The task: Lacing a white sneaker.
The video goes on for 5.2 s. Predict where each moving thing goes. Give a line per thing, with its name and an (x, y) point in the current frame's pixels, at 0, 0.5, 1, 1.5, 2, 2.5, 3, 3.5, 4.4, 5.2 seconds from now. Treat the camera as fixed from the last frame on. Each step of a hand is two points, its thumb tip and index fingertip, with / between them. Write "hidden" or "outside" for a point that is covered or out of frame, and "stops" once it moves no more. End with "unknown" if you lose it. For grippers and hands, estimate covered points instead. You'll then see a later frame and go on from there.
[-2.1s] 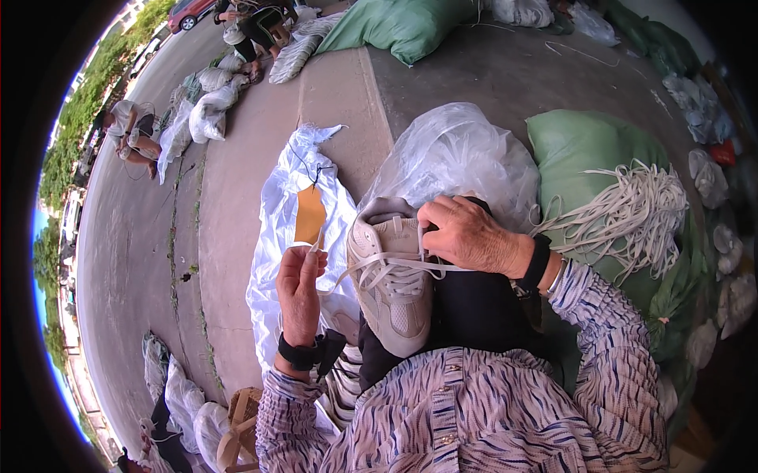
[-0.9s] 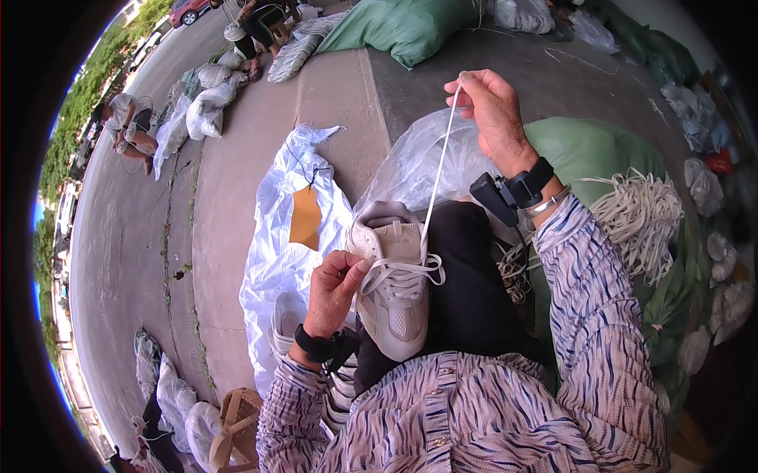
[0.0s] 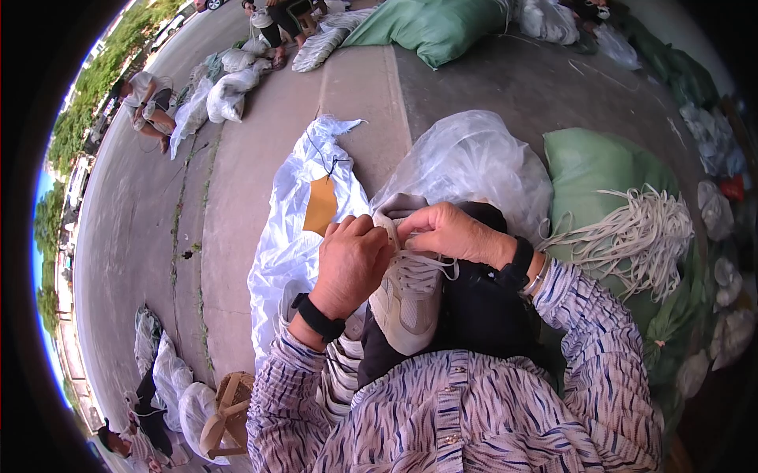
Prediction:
white shoelace: (417, 267) (404, 271) (409, 261) (409, 259) (413, 264) (412, 260) (417, 255) (433, 252) (417, 255) (413, 253)
left hand: (386, 244)/(376, 244) (385, 246)/(382, 256) (368, 241)/(379, 244) (374, 254)/(375, 258) (372, 285)/(384, 274) (387, 278)/(379, 272) (389, 267)/(385, 258) (404, 247)/(411, 219) (395, 245)/(393, 240) (319, 228)/(325, 229)
right hand: (412, 247)/(398, 243) (402, 242)/(401, 238) (514, 178)/(515, 171) (432, 249)/(436, 249) (428, 258)/(428, 256) (436, 255)/(437, 255) (488, 230)/(482, 233) (476, 222)/(474, 218) (452, 264)/(455, 262) (448, 260)/(453, 253)

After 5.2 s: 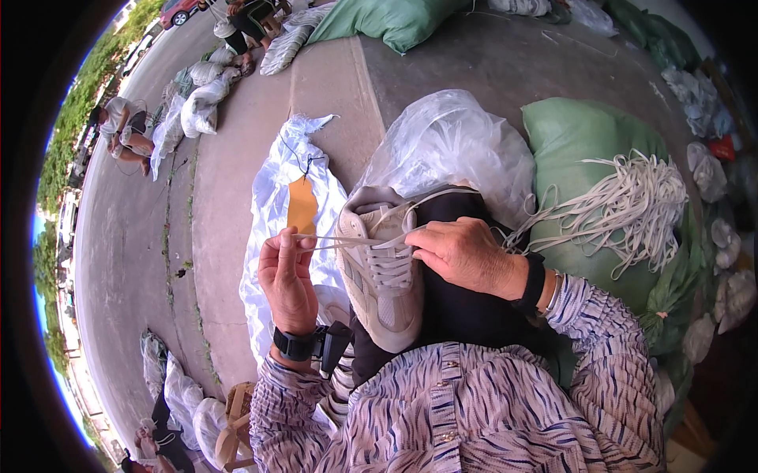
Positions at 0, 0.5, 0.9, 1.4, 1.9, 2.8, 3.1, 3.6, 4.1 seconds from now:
white and beige sneaker: (381, 272) (380, 272) (380, 272) (382, 270) (380, 268) (369, 278) (350, 288) (366, 293) (366, 293)
white shoelace: (384, 250) (386, 249) (386, 254) (390, 249) (395, 241) (387, 229) (371, 233) (374, 235) (385, 240)
left hand: (285, 237)/(292, 236) (320, 253)/(320, 242) (314, 250)/(316, 241) (355, 271)/(352, 259) (365, 275)/(356, 272) (355, 272)/(354, 256) (340, 247)/(348, 234) (318, 220)/(334, 205) (344, 197)/(369, 214)
right hand: (423, 252)/(426, 245) (442, 255)/(441, 248) (439, 240)/(432, 232) (431, 206)/(427, 206) (454, 208)/(452, 214) outside/(428, 9) outside/(374, 43) (353, 25)/(361, 104) (425, 118)/(449, 97)

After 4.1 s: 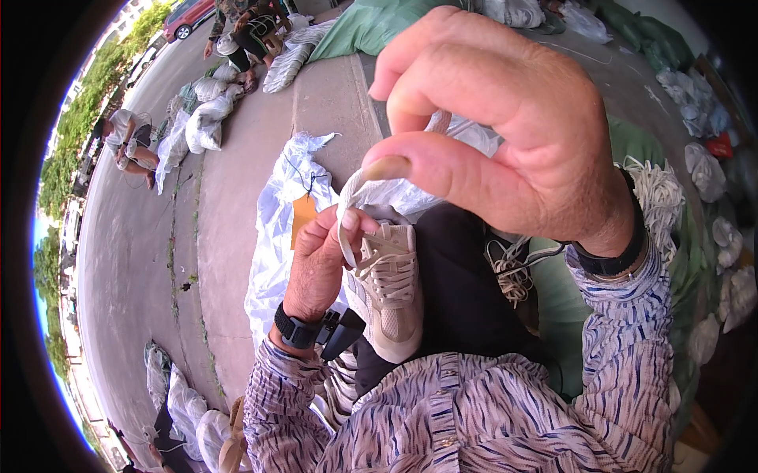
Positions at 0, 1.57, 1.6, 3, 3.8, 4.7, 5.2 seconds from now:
white shoelace: (381, 254) (390, 263) (389, 263) (376, 261) (375, 276) (380, 270) (382, 272)
left hand: (345, 216)/(369, 231) (380, 222)/(382, 233) (381, 222)/(383, 233) (244, 254)/(252, 249) (224, 272)/(228, 270) (345, 263)/(347, 271) (353, 255)/(346, 260)
right hand: (407, 150)/(427, 132) (418, 262)/(415, 255) (419, 265)/(416, 257) (551, 166)/(544, 168) (411, 246)/(416, 245) (412, 235)/(403, 235) (401, 249)/(399, 244)

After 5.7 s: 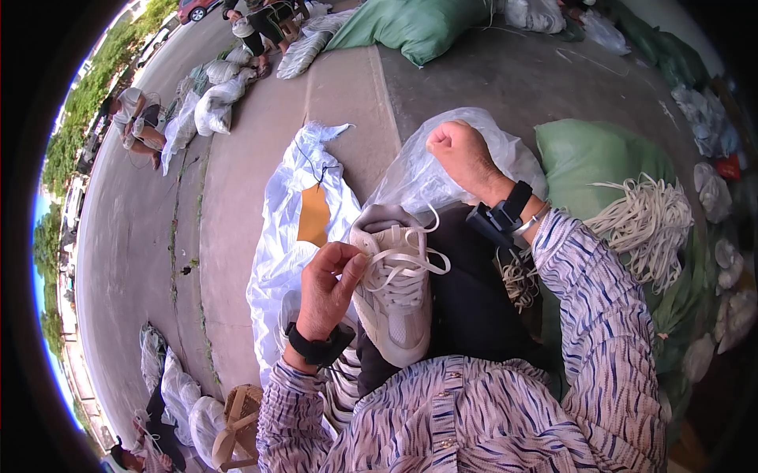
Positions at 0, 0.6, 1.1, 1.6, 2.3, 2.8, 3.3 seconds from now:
white and beige sneaker: (392, 287) (394, 289) (394, 290) (392, 289) (366, 302) (343, 296) (322, 269)
white shoelace: (403, 264) (395, 276) (394, 274) (398, 271) (364, 286) (286, 281) (296, 280)
white and grey sneaker: hidden hidden hidden hidden (394, 298) (394, 298) (433, 276)
left hand: (362, 258)/(358, 260) (367, 254)/(361, 259) (363, 246)/(369, 257) (367, 252)/(371, 264) (337, 241)/(346, 240) (275, 253)/(295, 241) (312, 292)/(303, 275)
right hand: (423, 149)/(426, 146) (386, 253)/(381, 250) (392, 247)/(393, 242) (466, 214)/(467, 209) (413, 264)/(401, 250) (368, 249)/(360, 238) (425, 191)/(407, 187)

